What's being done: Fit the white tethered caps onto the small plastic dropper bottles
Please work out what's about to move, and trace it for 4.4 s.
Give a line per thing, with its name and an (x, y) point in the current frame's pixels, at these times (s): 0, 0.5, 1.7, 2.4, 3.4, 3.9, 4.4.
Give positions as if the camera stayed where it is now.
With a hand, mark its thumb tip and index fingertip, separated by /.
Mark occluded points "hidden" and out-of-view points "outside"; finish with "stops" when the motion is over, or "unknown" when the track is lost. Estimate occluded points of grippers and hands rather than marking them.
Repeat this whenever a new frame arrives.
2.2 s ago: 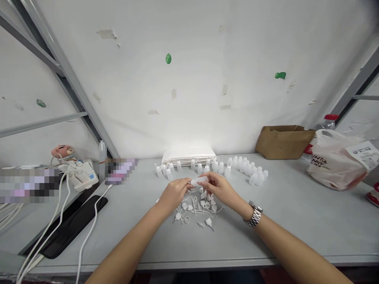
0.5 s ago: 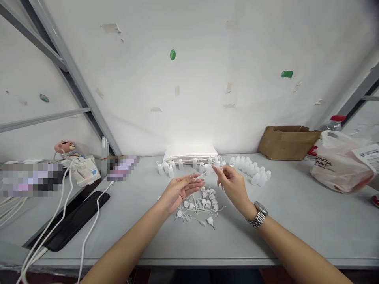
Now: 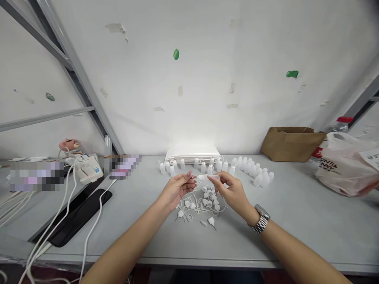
small plastic dropper bottle with white tethered cap: (205, 178) (205, 179) (204, 179) (201, 180) (148, 170) (155, 169) (155, 171)
left hand: (192, 174)/(194, 178) (193, 174)/(194, 179) (193, 174)/(194, 180) (193, 172)/(193, 181) (151, 167)/(148, 168) (158, 171)/(155, 171) (158, 176)/(154, 170)
right hand: (211, 178)/(214, 186) (210, 179)/(213, 185) (209, 180)/(211, 185) (207, 176)/(208, 185) (208, 173)/(200, 186) stops

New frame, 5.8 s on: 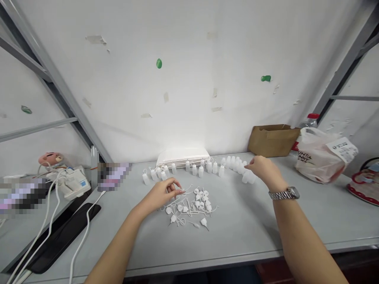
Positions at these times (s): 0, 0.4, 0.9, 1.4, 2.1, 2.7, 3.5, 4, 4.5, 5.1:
small translucent plastic dropper bottle: (246, 177) (246, 177) (241, 176) (231, 175) (197, 186) (196, 184) (193, 188) (193, 184) (189, 187) (189, 185)
white plastic cap tether strap: hidden hidden hidden (191, 206) (181, 177) (181, 177) (183, 175) (184, 181) (183, 183) (182, 174)
left hand: (183, 190)/(181, 189) (189, 203)/(186, 198) (196, 203)/(192, 202) (195, 203)/(193, 203) (184, 180)/(181, 181) (183, 179)/(183, 177) (188, 183)/(187, 181) (186, 180)/(190, 180) (187, 182)/(189, 184) (184, 179)/(187, 178)
right hand: (247, 167)/(250, 168) (247, 173)/(248, 171) (243, 170)/(243, 171) (230, 179)/(231, 178) (199, 178)/(199, 179) (196, 185)/(194, 189) (192, 191)/(193, 190) (196, 189)/(196, 190) (196, 190)/(193, 190) (190, 189)/(190, 187)

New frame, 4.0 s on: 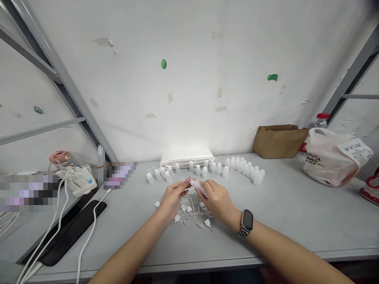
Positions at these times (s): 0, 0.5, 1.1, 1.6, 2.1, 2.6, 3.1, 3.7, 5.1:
white plastic cap tether strap: (188, 181) (187, 183) (186, 174) (186, 174) (187, 173) (188, 172) (189, 179) stops
right hand: (199, 189)/(200, 190) (200, 190)/(197, 190) (193, 189)/(194, 187) (196, 191)/(194, 187) (193, 188)/(195, 193) (191, 190)/(193, 197) (195, 191)/(195, 192) stops

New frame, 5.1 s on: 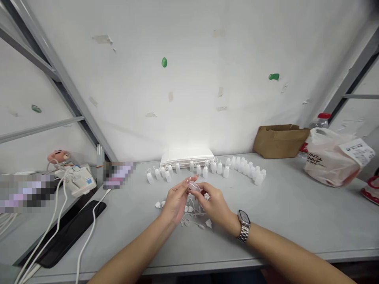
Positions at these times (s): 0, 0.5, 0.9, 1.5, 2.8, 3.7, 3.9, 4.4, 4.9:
small translucent plastic dropper bottle: (195, 187) (196, 185) (195, 185) (194, 188) (195, 187) (203, 175) (207, 171) (202, 176) (193, 183)
white plastic cap tether strap: (188, 181) (189, 180) (188, 179) (188, 181) (189, 180) (192, 175) (196, 172) (192, 179) (189, 192)
white needle-tip bottle cap: hidden hidden hidden hidden hidden hidden hidden (186, 198) (184, 183)
left hand: (189, 180)/(195, 178) (190, 179)/(195, 178) (189, 178)/(193, 176) (189, 180)/(194, 179) (190, 178)/(197, 183) (184, 181)/(184, 181) (186, 209)/(186, 202) (188, 200)/(185, 197) (186, 184)/(184, 184)
right hand: (194, 191)/(193, 191) (197, 183)/(194, 190) (193, 190)/(194, 188) (193, 190)/(193, 193) (196, 185)/(198, 195) (207, 175)/(206, 182) (211, 170)/(210, 179) (206, 176)/(206, 182) (200, 186)/(196, 181)

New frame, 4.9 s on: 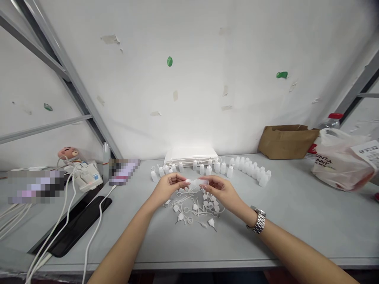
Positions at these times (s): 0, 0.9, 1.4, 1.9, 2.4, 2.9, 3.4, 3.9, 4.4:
white plastic cap tether strap: (192, 190) (193, 192) (193, 190) (198, 186) (197, 185) (196, 188) (198, 184) (193, 190) (192, 188)
left hand: (189, 183)/(187, 182) (191, 182)/(190, 184) (190, 179)/(192, 181) (191, 182)/(192, 180) (190, 181)/(190, 175) stops
right hand: (203, 185)/(199, 180) (203, 182)/(202, 195) (202, 185)/(200, 185) (203, 181)/(202, 195) (201, 185)/(199, 188) (204, 181)/(203, 195) (204, 179)/(202, 199) (202, 183)/(204, 194) (200, 189)/(201, 187)

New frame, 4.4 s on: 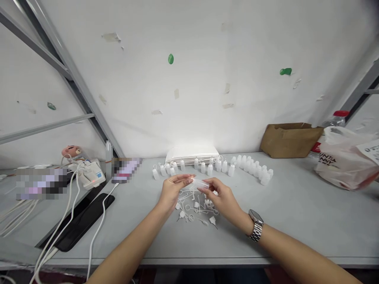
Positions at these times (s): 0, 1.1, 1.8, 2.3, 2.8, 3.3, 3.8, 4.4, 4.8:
white plastic cap tether strap: (193, 186) (187, 174) (193, 190) (194, 175) (188, 182) (188, 177) (188, 178) stops
white needle-tip bottle cap: (193, 181) (189, 189) (192, 186) (193, 185) (192, 189) (196, 178) (195, 180) stops
left hand: (192, 179)/(191, 176) (192, 178)/(193, 183) (192, 184)/(195, 192) (191, 185)/(198, 188) (185, 174)/(189, 172) (185, 173)/(190, 166) (187, 175)/(192, 167) (189, 176)/(194, 169) (192, 177)/(196, 170)
right hand: (202, 188)/(202, 185) (201, 194)/(198, 190) (204, 190)/(201, 186) (203, 181)/(207, 193) (202, 182)/(207, 197) (209, 176)/(209, 191) (208, 178)/(211, 192) stops

